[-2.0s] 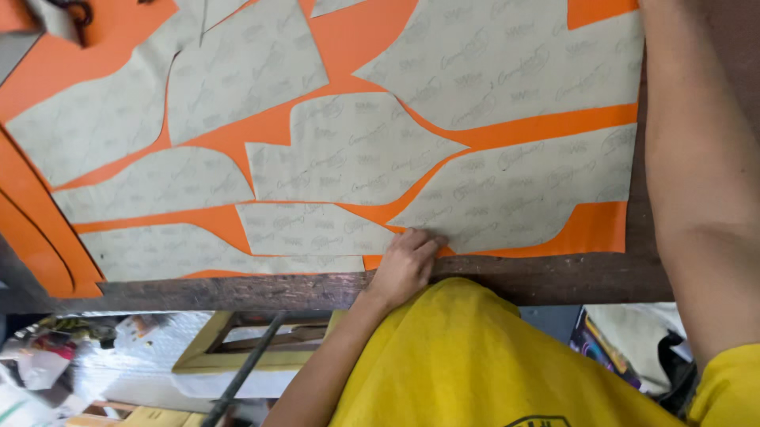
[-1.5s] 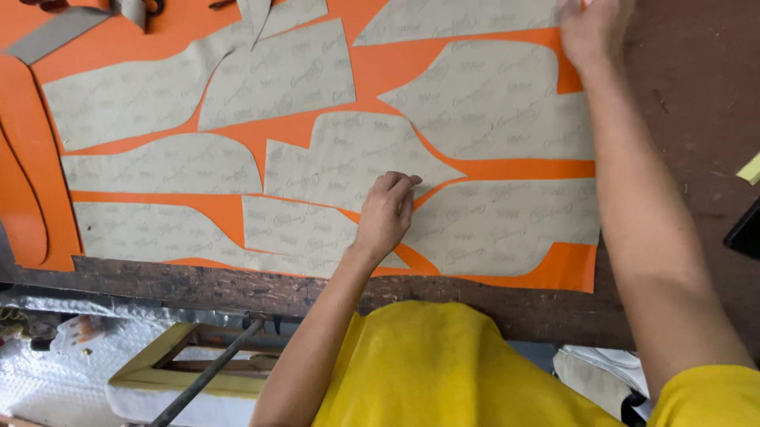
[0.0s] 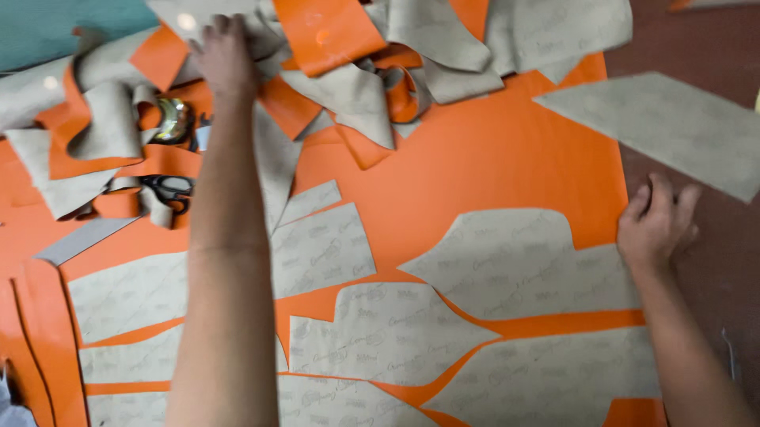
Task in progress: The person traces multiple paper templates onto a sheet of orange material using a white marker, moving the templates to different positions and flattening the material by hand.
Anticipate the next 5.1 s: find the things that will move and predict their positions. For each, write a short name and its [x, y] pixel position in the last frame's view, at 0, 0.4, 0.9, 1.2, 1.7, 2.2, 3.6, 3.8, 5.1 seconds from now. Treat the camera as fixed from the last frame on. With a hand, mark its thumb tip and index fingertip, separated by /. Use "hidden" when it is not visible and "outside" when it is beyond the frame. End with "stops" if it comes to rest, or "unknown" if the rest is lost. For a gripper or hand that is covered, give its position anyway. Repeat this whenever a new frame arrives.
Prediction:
large grey template with pointed tip and notch: [208, 21] [290, 128] [465, 155] [468, 160] [476, 162] [478, 164] [496, 180] [505, 182] [491, 187]
grey four-sided template with rounded corner: [315, 255] [315, 255] [315, 255] [315, 255] [315, 255] [315, 255] [315, 255] [315, 255] [307, 278]
left hand: [240, 46]/[235, 19] [333, 108]/[337, 110] [467, 211]/[461, 185] [474, 215]/[471, 189] [461, 201]/[460, 175] [488, 155]/[482, 123] [492, 218]/[472, 187] [477, 218]/[460, 188] [376, 250]/[350, 230]
right hand: [648, 192]/[655, 183] [644, 191]/[648, 178] [652, 204]/[659, 189] [640, 189]/[648, 174] [562, 165]/[582, 138] [588, 201]/[601, 178] [585, 195]/[613, 173] [601, 193]/[621, 176] [622, 190]/[626, 180]

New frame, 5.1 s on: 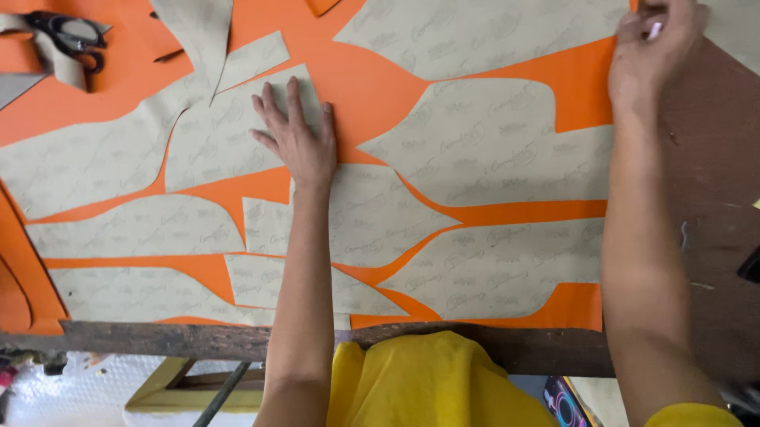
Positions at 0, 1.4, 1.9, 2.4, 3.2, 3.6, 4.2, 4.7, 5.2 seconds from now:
grey trapezoid sheet: [734, 36] [734, 36] [734, 36] [734, 36] [734, 36] [734, 36] [734, 36] [754, 16] [747, 56]
large grey template with pointed tip and notch: [475, 30] [491, 42] [456, 43] [460, 33] [458, 29] [460, 24] [459, 23] [455, 36] [453, 41]
grey four-sided template with rounded corner: [237, 136] [256, 131] [252, 147] stops
left hand: [329, 109]/[295, 82] [319, 125]/[279, 100] [385, 110]/[369, 72] [387, 103]/[374, 67] [429, 81]/[417, 40] [428, 75]/[415, 38] [427, 80]/[410, 40] [423, 83]/[406, 43] [421, 90]/[408, 51]
right hand: [633, 31]/[643, 14] [547, 91]/[548, 68] [590, 80]/[609, 45] [603, 73]/[628, 41] [603, 67]/[619, 42] [609, 65]/[626, 39] [609, 66]/[628, 40] [667, 15]/outside [607, 67]/[624, 46]

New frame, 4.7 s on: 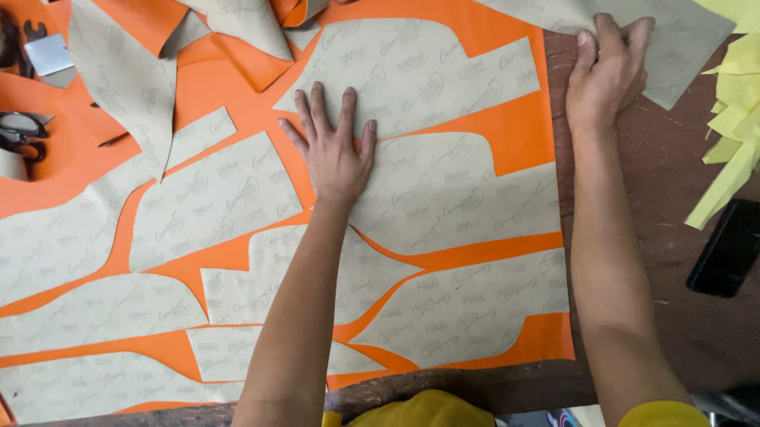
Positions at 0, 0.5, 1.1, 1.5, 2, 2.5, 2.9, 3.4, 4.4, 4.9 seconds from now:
grey trapezoid sheet: [647, 36] [644, 71] [644, 71] hidden hidden hidden hidden hidden hidden hidden
large grey template with pointed tip and notch: [398, 77] [396, 81] [401, 90] [411, 115] hidden hidden hidden hidden hidden hidden
grey template with pointed tip and short stepped end: [309, 276] [309, 276] [309, 276] [309, 276] [303, 283] [309, 269] [310, 266] [306, 270] [311, 263] [309, 260]
left hand: [372, 123]/[350, 89] [371, 129]/[353, 96] [373, 128]/[359, 100] [370, 123]/[356, 102] [320, 278]/[303, 256] [335, 287]/[310, 259] [338, 283]/[312, 257] [395, 254]/[379, 221] [359, 279]/[324, 251] [326, 284]/[301, 263]
right hand: [582, 40]/[598, 21] [539, 90]/[548, 70] [541, 82]/[550, 81] unknown

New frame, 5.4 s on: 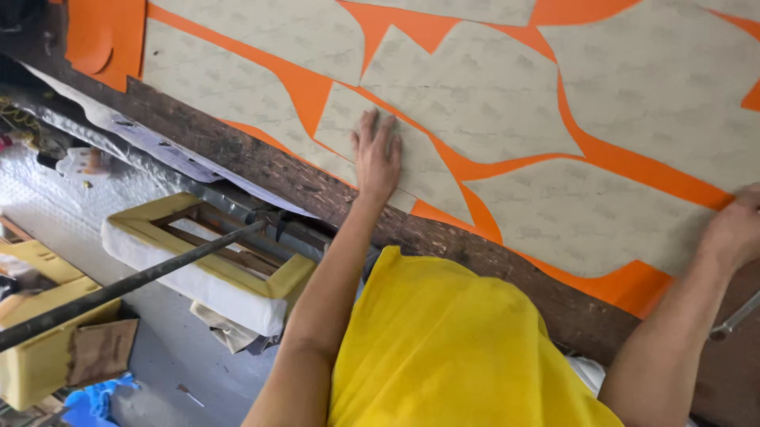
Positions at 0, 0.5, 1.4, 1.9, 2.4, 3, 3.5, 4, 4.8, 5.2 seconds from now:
small grey tapered template: [386, 152] [366, 154] [372, 158] [372, 115] stops
long orange template with rounded end: [89, 36] [89, 36] hidden hidden hidden outside [106, 0] outside outside [124, 2]
left hand: [396, 138]/[392, 116] [325, 117]/[319, 95] [352, 133]/[362, 112] [315, 124]/[319, 109] [233, 146]/[231, 129] [108, 80]/[97, 70] [104, 67]/[95, 58] [94, 71]/[82, 65] [95, 76]/[86, 71] [96, 83]/[88, 77]
right hand: [744, 196]/[742, 191] [469, 165]/[475, 145] [468, 180]/[478, 162] [486, 192]/[497, 175] [310, 71]/[312, 53] outside outside unknown

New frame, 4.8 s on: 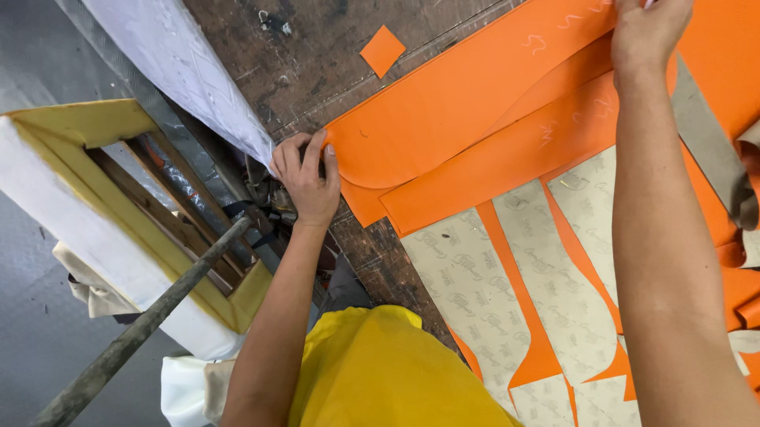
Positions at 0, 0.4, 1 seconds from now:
long orange template with rounded end: [463, 95] [458, 105] [461, 111]
right hand: outside/[642, 1] [638, 7]/[651, 8] [652, 7]/[652, 8]

